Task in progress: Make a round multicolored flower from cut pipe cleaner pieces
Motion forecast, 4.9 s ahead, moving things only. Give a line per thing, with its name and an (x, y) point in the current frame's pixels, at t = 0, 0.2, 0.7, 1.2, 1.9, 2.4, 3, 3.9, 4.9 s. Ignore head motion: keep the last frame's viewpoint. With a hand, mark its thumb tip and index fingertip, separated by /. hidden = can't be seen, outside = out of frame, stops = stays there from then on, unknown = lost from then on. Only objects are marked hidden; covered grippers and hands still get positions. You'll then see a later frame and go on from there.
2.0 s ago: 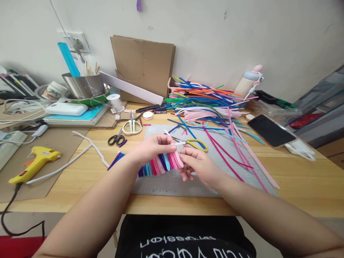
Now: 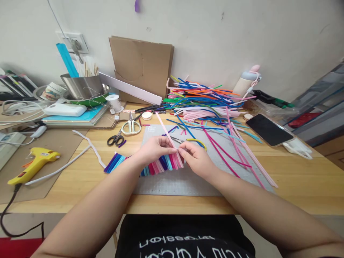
light pink pipe cleaner: (167, 133) (170, 131) (171, 129) (197, 181) (194, 176) (197, 175) (195, 174) (188, 168) (180, 153)
left hand: (178, 151)/(176, 150) (177, 150)/(175, 151) (178, 153)/(176, 153) (176, 157)/(176, 156) (176, 149)/(175, 149) (177, 150)/(176, 150) (177, 149)/(174, 150) (172, 141)/(169, 143) (175, 140)/(172, 141)
right hand: (178, 150)/(179, 155) (178, 150)/(179, 155) (177, 152)/(177, 152) (176, 155)/(178, 155) (175, 150)/(178, 154) (176, 151)/(178, 151) (176, 153)/(179, 151) (176, 155)/(180, 163) (176, 154)/(179, 163)

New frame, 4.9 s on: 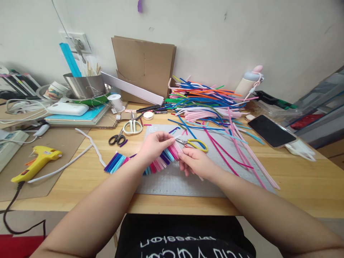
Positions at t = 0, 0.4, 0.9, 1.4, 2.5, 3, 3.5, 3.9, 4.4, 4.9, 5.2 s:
light pink pipe cleaner: (182, 153) (182, 148) (177, 150) (175, 148) (174, 149) (174, 147) (174, 147) (174, 145) (175, 146) (174, 146) (178, 153)
left hand: (177, 140)/(174, 141) (174, 139)/(171, 141) (177, 144)/(175, 145) (176, 146)/(173, 148) (177, 150)/(175, 152) (176, 145)/(173, 147) (178, 150)/(176, 152) (178, 151)/(174, 150) (177, 143)/(171, 144) (178, 145)/(173, 147) (180, 151)/(175, 153)
right hand: (177, 154)/(180, 163) (182, 147)/(182, 156) (178, 153)/(180, 161) (179, 150)/(179, 151) (178, 158)/(178, 160) (182, 146)/(181, 156) (176, 153)/(177, 161) (176, 154)/(178, 164) (177, 154)/(180, 164) (177, 156)/(180, 165) (180, 150)/(180, 151)

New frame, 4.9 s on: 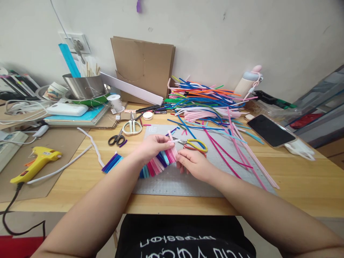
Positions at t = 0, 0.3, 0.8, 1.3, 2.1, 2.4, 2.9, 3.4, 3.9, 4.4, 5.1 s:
light pink pipe cleaner: (174, 146) (177, 153) (178, 154) (179, 160) (179, 165) (178, 165) (180, 168) (180, 167) (182, 169) hidden hidden
left hand: (177, 145)/(173, 147) (179, 151)/(175, 153) (181, 152)/(176, 151) (180, 154)/(176, 152) (180, 157)/(177, 155) (180, 157)/(177, 156) (180, 158)/(177, 156) (180, 158)/(177, 157) (181, 159)/(179, 161) (179, 155)/(175, 157) (179, 152)/(176, 155)
right hand: (176, 156)/(179, 165) (179, 150)/(179, 151) (177, 153)/(178, 153) (178, 153)/(181, 153) (179, 152)/(179, 153) (177, 150)/(177, 160) (176, 159)/(179, 162) (177, 160)/(180, 159) (183, 159)/(179, 159) (181, 154)/(181, 158) (178, 151)/(180, 155)

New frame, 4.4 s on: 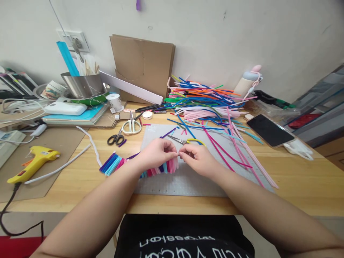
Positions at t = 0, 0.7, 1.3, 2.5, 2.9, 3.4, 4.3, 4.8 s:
yellow and orange scissors: (190, 143) (190, 143) (190, 143) (190, 143) (190, 143) (191, 148) (200, 151) (195, 156)
left hand: (178, 154)/(175, 157) (179, 152)/(176, 155) (179, 153)/(177, 156) (179, 157)/(175, 159) (180, 151)/(177, 149) (176, 149)/(174, 145) (175, 149)/(176, 141) (178, 154)/(180, 145)
right hand: (181, 154)/(181, 158) (178, 150)/(180, 155) (178, 155)/(179, 155) (177, 155)/(180, 156) (184, 143)/(184, 146) (195, 152)/(194, 150) (194, 163)/(203, 155) (189, 166)/(197, 161)

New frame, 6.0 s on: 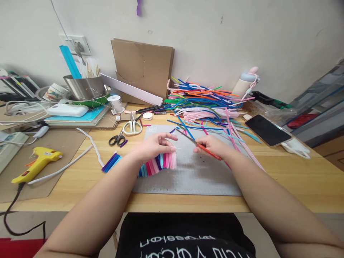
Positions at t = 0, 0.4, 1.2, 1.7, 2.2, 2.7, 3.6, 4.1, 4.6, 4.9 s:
multicolored looped pipe cleaner strip: (145, 168) (148, 169) (152, 171) (152, 171) (152, 170) (150, 171) (150, 168) (159, 163) (169, 161) (166, 162)
left hand: (177, 150)/(177, 142) (179, 152)/(176, 149) (181, 151)/(178, 149) (183, 152)/(180, 151) (181, 149)/(178, 150) (180, 157)/(178, 159) (175, 158)/(175, 156) (174, 147)/(173, 140) (131, 164)/(133, 156) (131, 163)/(133, 163)
right hand: (190, 151)/(200, 152) (191, 144)/(195, 142) (178, 149)/(181, 153) (179, 151)/(184, 152) (181, 148)/(183, 150) (177, 157)/(181, 161) (177, 156)/(180, 161) (185, 153)/(189, 158) (195, 152)/(204, 157) (186, 157)/(184, 151)

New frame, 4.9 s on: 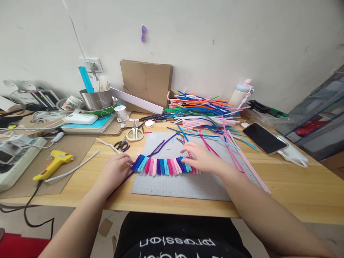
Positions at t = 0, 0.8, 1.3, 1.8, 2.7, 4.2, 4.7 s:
multicolored looped pipe cleaner strip: (164, 166) (170, 176) (167, 177) (166, 169) (174, 171) (179, 170) (180, 171)
straight purple pipe cleaner: (132, 173) (149, 191) (148, 196) (163, 158) (147, 150) stops
left hand: (132, 166)/(134, 166) (144, 164)/(143, 170) (147, 188)/(145, 165) (141, 169)/(151, 158) (146, 180)/(152, 164) (154, 181)/(159, 177) (154, 182)/(158, 180)
right hand: (182, 162)/(181, 156) (179, 170)/(172, 166) (184, 186)/(176, 169) (181, 179)/(175, 163) (190, 184)/(183, 164) (159, 184)/(161, 182) (162, 182)/(163, 184)

